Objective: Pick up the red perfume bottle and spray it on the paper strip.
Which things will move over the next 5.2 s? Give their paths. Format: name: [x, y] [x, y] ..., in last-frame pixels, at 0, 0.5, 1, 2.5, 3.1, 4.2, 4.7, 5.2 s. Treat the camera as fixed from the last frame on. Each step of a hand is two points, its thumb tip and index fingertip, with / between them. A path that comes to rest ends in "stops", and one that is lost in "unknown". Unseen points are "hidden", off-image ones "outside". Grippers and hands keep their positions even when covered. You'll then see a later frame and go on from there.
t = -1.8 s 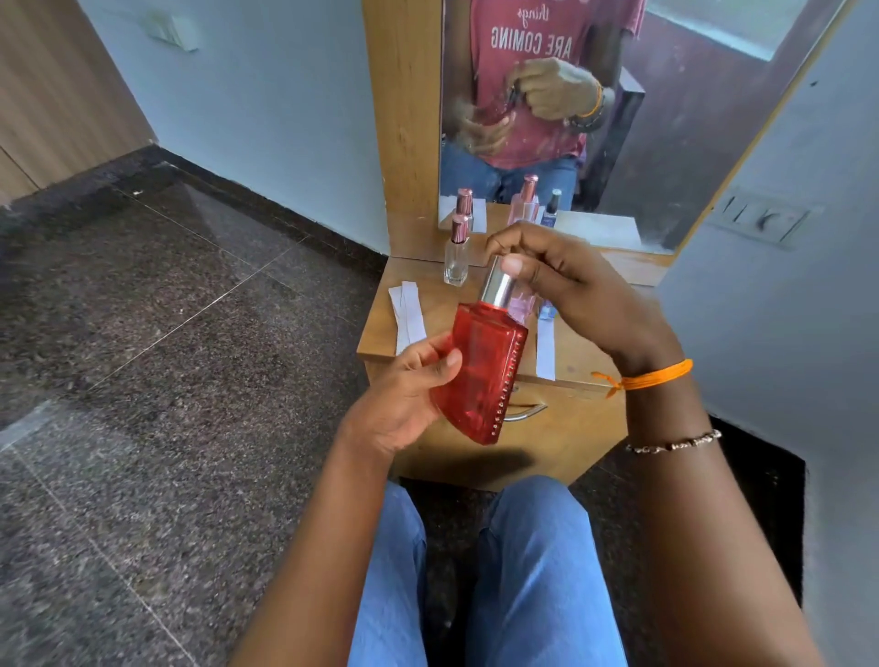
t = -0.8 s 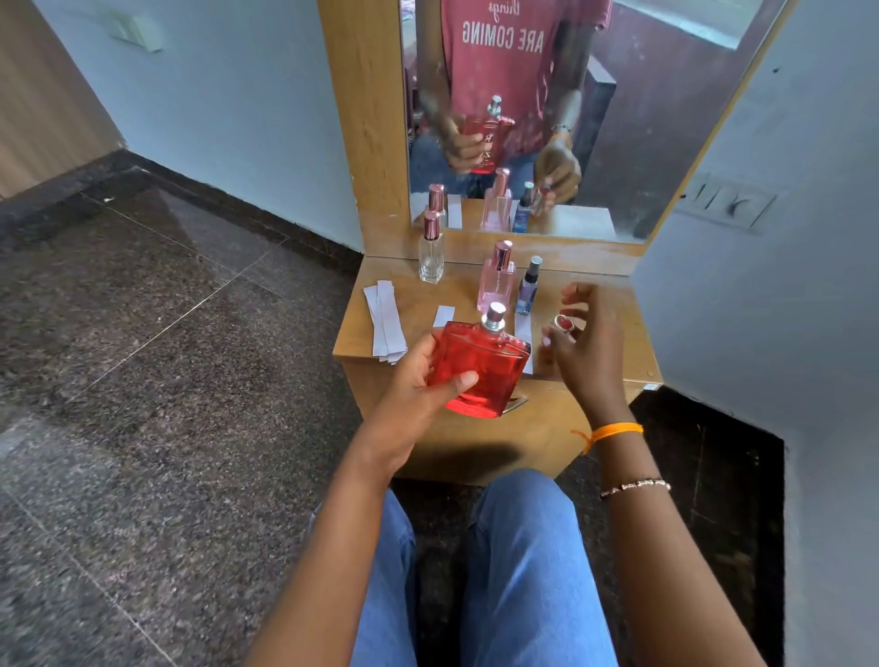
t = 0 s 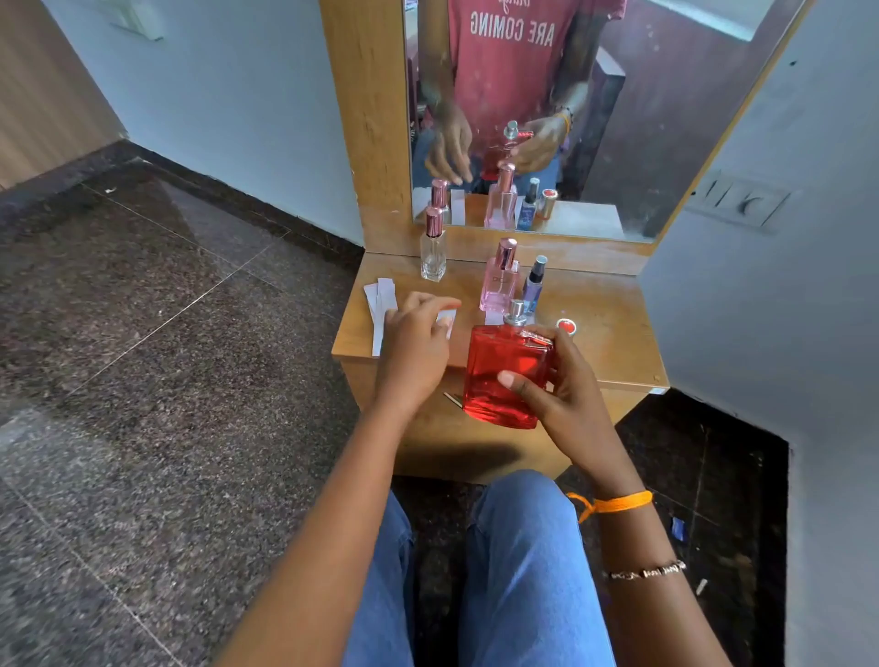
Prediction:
red perfume bottle: [505, 374] [507, 378] [528, 379] [578, 403] [557, 395] [621, 409] [609, 420] [587, 443]
silver cap with red top: [564, 331] [564, 331] [564, 331] [564, 331] [568, 328] [635, 332] [619, 341] [571, 352]
white paper strip: [445, 326] [446, 315] [451, 353] [493, 367] [502, 360] [558, 344] [565, 344] [569, 338]
left hand: [444, 311]/[458, 296] [440, 321]/[442, 295] [457, 320]/[458, 310] [498, 339]/[491, 335] [490, 339]/[494, 324] [543, 327]/[546, 318] [549, 323]/[566, 304] [588, 358]/[582, 334]
right hand: [500, 374]/[511, 333] [509, 375]/[527, 311] [498, 361]/[524, 297] [558, 396]/[579, 344] [531, 387]/[535, 334] [594, 404]/[608, 336] [579, 413]/[594, 351] [561, 441]/[554, 375]

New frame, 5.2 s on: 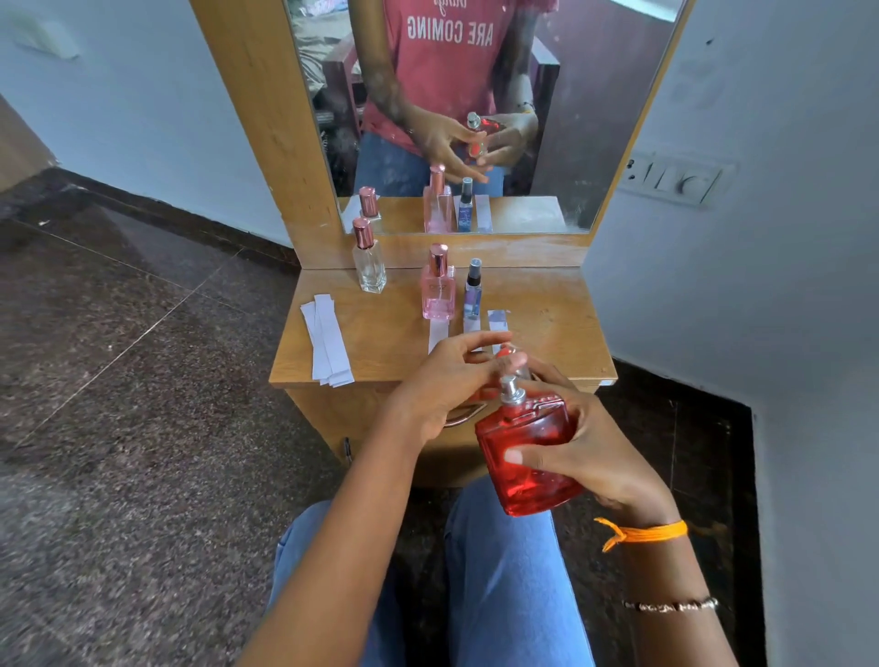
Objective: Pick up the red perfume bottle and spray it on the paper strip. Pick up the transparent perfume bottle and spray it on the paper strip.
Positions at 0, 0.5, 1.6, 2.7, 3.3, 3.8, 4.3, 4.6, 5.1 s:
red perfume bottle: [529, 451] [510, 456] [481, 432] [464, 395] [471, 382] [481, 428] [530, 305] [508, 292] [499, 291]
silver cap with red top: [507, 358] [458, 347] [482, 353] [486, 334] [496, 319] [508, 370] [561, 256] [523, 241] [513, 240]
left hand: [528, 360]/[522, 335] [468, 322]/[457, 319] [446, 358]/[459, 345] [461, 406]/[464, 354] [476, 397]/[465, 346] [480, 431]/[482, 384] [452, 365]/[459, 346] [436, 364]/[446, 350] [382, 372]/[391, 362]
right hand: [502, 452]/[491, 383] [476, 459]/[479, 398] [451, 413]/[488, 321] [491, 344]/[467, 310] [487, 326]/[500, 308] [491, 438]/[493, 396] [518, 307]/[540, 303] [494, 287]/[515, 282] [428, 324]/[439, 326]

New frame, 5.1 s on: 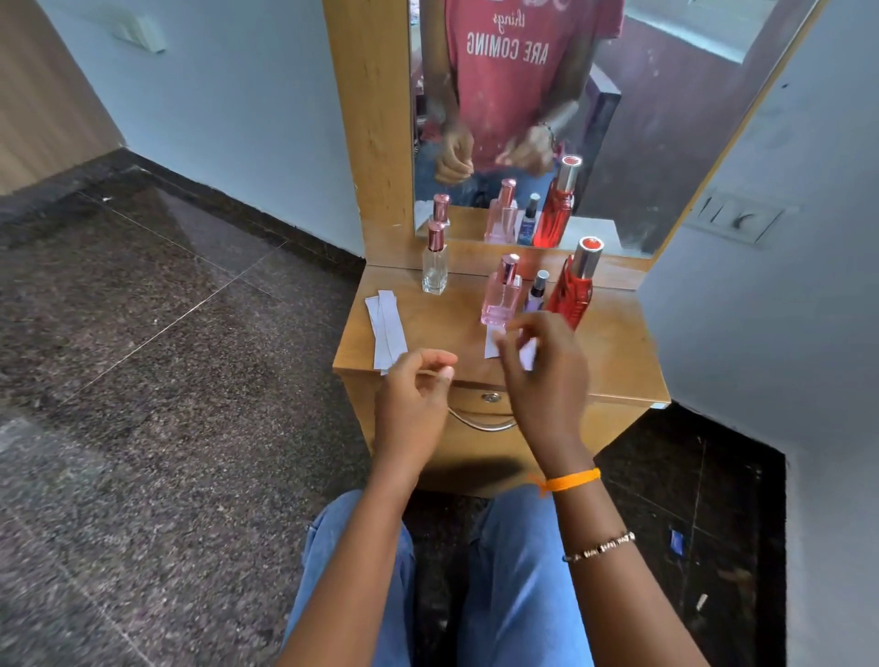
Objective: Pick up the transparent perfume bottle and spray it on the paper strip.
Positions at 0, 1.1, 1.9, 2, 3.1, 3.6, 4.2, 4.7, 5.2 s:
transparent perfume bottle: [434, 271] [434, 271] [432, 268] [432, 274] [437, 351] [453, 345] [482, 367] [492, 379] [529, 394]
metallic pink cap: [437, 237] [437, 237] [436, 234] [434, 237] [476, 350] hidden hidden [479, 355] [479, 355]
white paper strip: hidden [401, 318] [444, 363] [444, 363] [444, 363] [445, 360] [445, 357] [429, 360] [455, 385]
left hand: [447, 368]/[459, 360] [391, 351]/[365, 306] [391, 342]/[422, 318] [390, 343]/[420, 315] [437, 356]/[435, 324] [452, 338]/[456, 312] [438, 333]/[436, 312] [435, 331]/[431, 322] [466, 343]/[468, 348]
right hand: [498, 328]/[509, 331] [408, 319]/[434, 278] [444, 256]/[447, 208] [441, 249]/[443, 207] [481, 360]/[475, 344] [443, 375]/[461, 330] [464, 393]/[500, 337] [487, 396]/[514, 308] [518, 383]/[518, 319]

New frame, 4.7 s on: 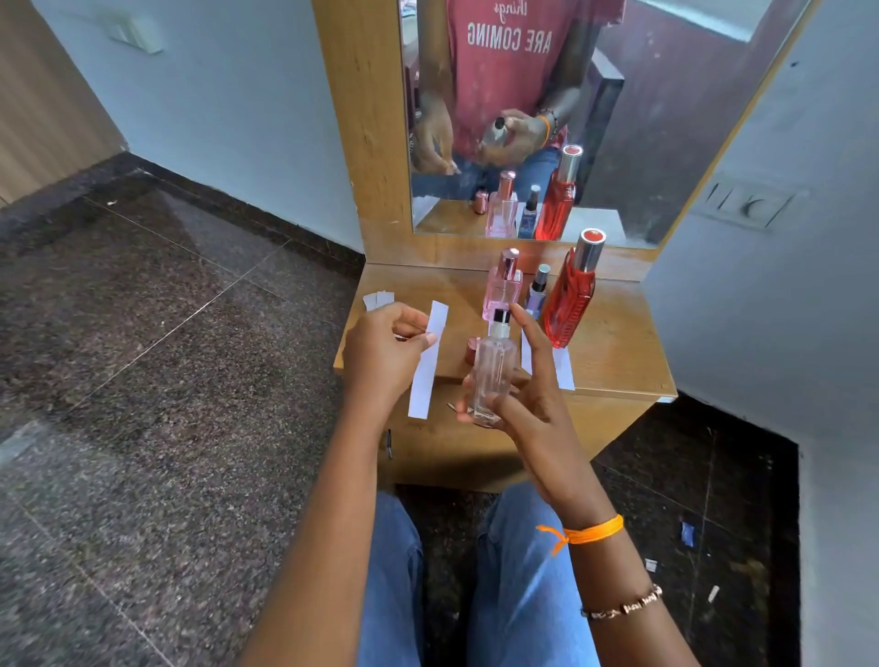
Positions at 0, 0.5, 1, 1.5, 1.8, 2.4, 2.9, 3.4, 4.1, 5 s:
transparent perfume bottle: [492, 377] [529, 396] [556, 412] [542, 385] [541, 385] [545, 375] [494, 349] [575, 379] [662, 418] [667, 421]
metallic pink cap: [472, 351] [472, 351] [472, 351] [472, 351] [472, 351] [472, 351] [473, 347] [555, 365] [645, 399] [650, 401]
white paper strip: [429, 359] [454, 385] [481, 399] [484, 411] [485, 412] [470, 408] [442, 408] [502, 409] [598, 398] [607, 361]
left hand: [433, 330]/[429, 320] [464, 342]/[466, 346] [493, 349]/[496, 353] [501, 360]/[502, 350] [502, 359]/[502, 352] [483, 361]/[480, 357] [445, 364]/[444, 361] [498, 375]/[497, 371] [587, 361]/[588, 358] [606, 370]/[587, 342]
right hand: [486, 395]/[512, 304] [516, 381]/[516, 316] [548, 380]/[530, 330] [516, 395]/[512, 324] [513, 391]/[515, 323] [515, 368]/[542, 325] [472, 343]/[485, 311] [544, 371]/[566, 346] [621, 401]/[655, 378] [622, 403]/[656, 381]

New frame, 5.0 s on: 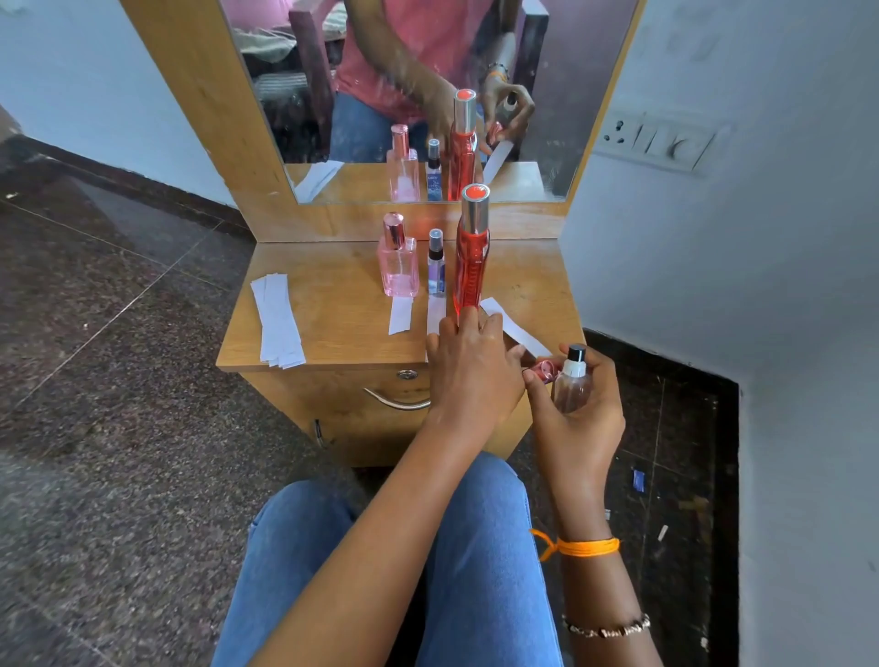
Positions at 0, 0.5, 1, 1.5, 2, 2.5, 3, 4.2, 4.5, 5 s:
transparent perfume bottle: [570, 389] [584, 385] [577, 386] [569, 387] [559, 387] [489, 418] [467, 441] [505, 347] [511, 268] [501, 274]
metallic pink cap: [544, 371] [555, 365] [547, 369] [540, 370] [513, 377] [438, 357] [458, 398] [531, 301] [528, 226] [511, 234]
white paper strip: [515, 329] [515, 339] [508, 340] [499, 333] stops
left hand: [513, 339]/[496, 310] [514, 337]/[500, 314] [492, 336]/[504, 318] [498, 331]/[496, 310] [493, 390]/[519, 354] [454, 364]/[450, 330] [464, 387]/[473, 354] [478, 391]/[475, 345] [435, 366]/[446, 348] [425, 364]/[438, 348]
right hand: [527, 373]/[560, 347] [538, 365]/[575, 341] [532, 368]/[567, 345] [525, 371]/[560, 345] [495, 374]/[545, 338] [456, 412]/[496, 352] [439, 416]/[454, 359] [505, 349]/[527, 296] [511, 272]/[544, 226] [498, 278]/[532, 233]

